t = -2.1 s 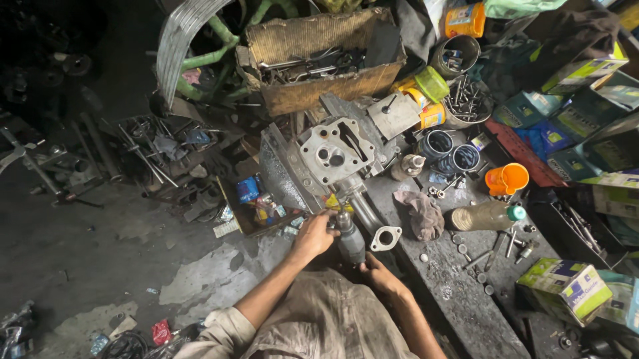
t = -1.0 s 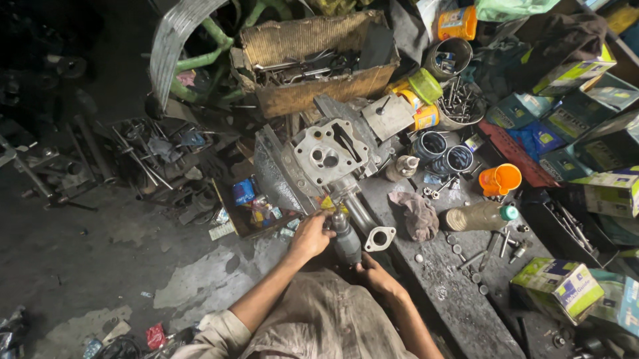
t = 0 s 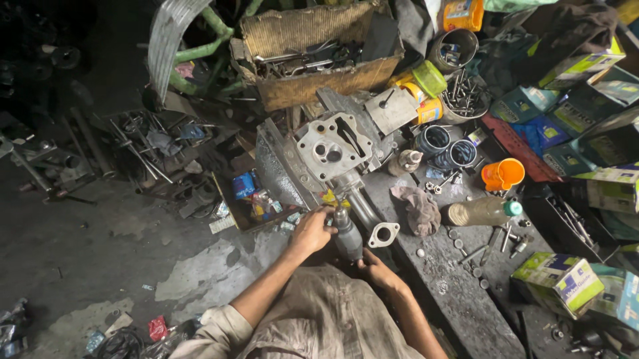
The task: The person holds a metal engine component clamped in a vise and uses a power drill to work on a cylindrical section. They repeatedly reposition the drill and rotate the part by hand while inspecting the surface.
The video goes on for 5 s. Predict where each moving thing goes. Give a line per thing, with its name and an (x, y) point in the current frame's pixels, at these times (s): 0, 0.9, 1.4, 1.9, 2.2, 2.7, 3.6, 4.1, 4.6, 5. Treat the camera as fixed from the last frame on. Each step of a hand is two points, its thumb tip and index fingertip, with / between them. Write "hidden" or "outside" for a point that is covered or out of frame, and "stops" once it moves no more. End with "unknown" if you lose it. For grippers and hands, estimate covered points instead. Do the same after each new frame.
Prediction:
gray power drill: (348, 238) (348, 238) (345, 240) (360, 254) (365, 263) (450, 294) (500, 281) (485, 283) stops
left hand: (335, 228)/(334, 208) (335, 230)/(334, 210) (344, 235)/(351, 213) (356, 240)/(362, 220) (371, 256)/(374, 234) (349, 220)/(344, 207) (337, 211)/(331, 208) (337, 211)/(331, 208) (309, 188)/(322, 187) (315, 199)/(327, 195)
right hand: (353, 259)/(349, 245) (354, 260)/(350, 245) (354, 260)/(354, 248) (360, 276)/(366, 256) (374, 296)/(377, 275) (432, 325)/(437, 316) (468, 270)/(474, 262) (346, 197)/(352, 190) (342, 183)/(367, 168) (337, 192)/(354, 177)

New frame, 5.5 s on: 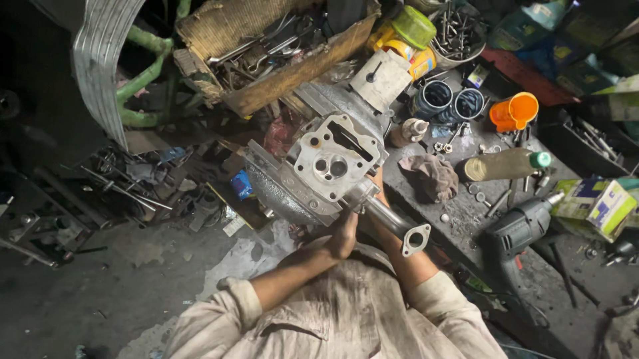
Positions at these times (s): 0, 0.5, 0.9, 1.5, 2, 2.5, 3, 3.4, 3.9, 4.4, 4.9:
left hand: (327, 202)/(336, 195) (326, 198)/(335, 190) (326, 203)/(335, 195) (321, 181)/(329, 172) (321, 184)/(327, 175) (325, 192)/(331, 183) (330, 202)/(336, 193) (327, 199)/(333, 190) (332, 203)/(338, 194) (334, 204)/(340, 196) (331, 200)/(336, 190)
right hand: (349, 186)/(356, 167) (347, 187)/(351, 171) (349, 184)/(350, 171) (348, 208)/(347, 201) (347, 203)/(342, 198) (347, 205)/(343, 199) (359, 179)/(347, 194) (355, 183)/(346, 197) (356, 172)/(345, 183) (357, 167)/(346, 177) (356, 176)/(346, 185)

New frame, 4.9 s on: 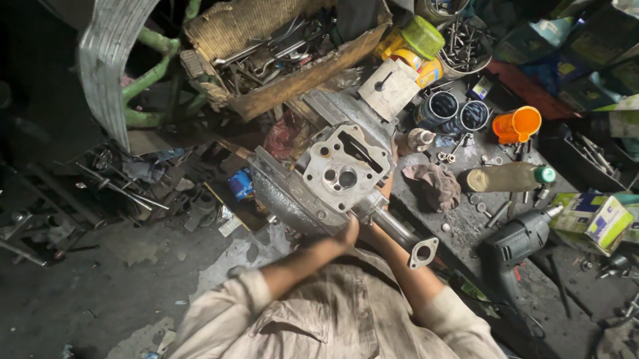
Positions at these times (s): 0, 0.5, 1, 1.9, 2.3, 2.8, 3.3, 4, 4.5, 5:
left hand: (333, 205)/(338, 196) (327, 193)/(333, 183) (325, 187)/(331, 175) (332, 191)/(333, 179) (338, 191)/(339, 178) (337, 189)/(338, 176) (336, 191)/(338, 178) (348, 204)/(346, 197) (345, 195)/(344, 190) (345, 193)/(343, 186)
right hand: (359, 183)/(349, 192) (355, 201)/(348, 210) (356, 206)/(349, 215) (354, 205)/(347, 212) (356, 204)/(349, 211) (354, 207)/(347, 213) (353, 203)/(347, 207) (357, 191)/(348, 193) (355, 203)/(348, 204) (356, 207)/(350, 208)

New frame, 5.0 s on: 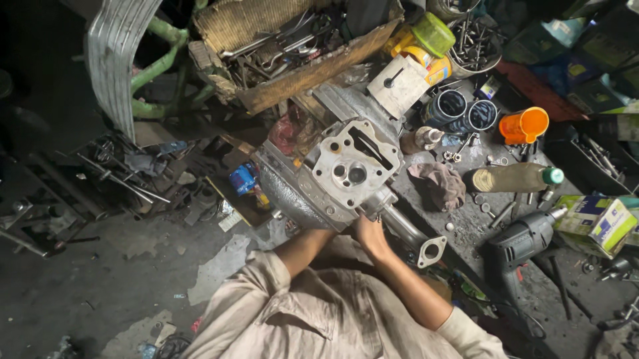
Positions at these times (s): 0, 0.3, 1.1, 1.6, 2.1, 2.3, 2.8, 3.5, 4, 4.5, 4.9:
left hand: (351, 190)/(348, 183) (354, 212)/(352, 205) (350, 216)/(348, 208) (346, 216)/(343, 205) (366, 211)/(365, 203) (352, 194)/(350, 187) (354, 195)/(351, 187) (361, 204)/(358, 194) (350, 198)/(346, 187) (343, 179)/(348, 173) (342, 182)/(354, 178)
right hand: (360, 204)/(354, 205) (366, 179)/(360, 175) (360, 181)/(359, 170) (361, 168)/(366, 150) (370, 160)/(400, 134) (362, 197)/(392, 171) (359, 193)/(388, 161) (359, 201)/(357, 187) (357, 201)/(375, 179) (347, 208)/(374, 181) (363, 190)/(392, 164)

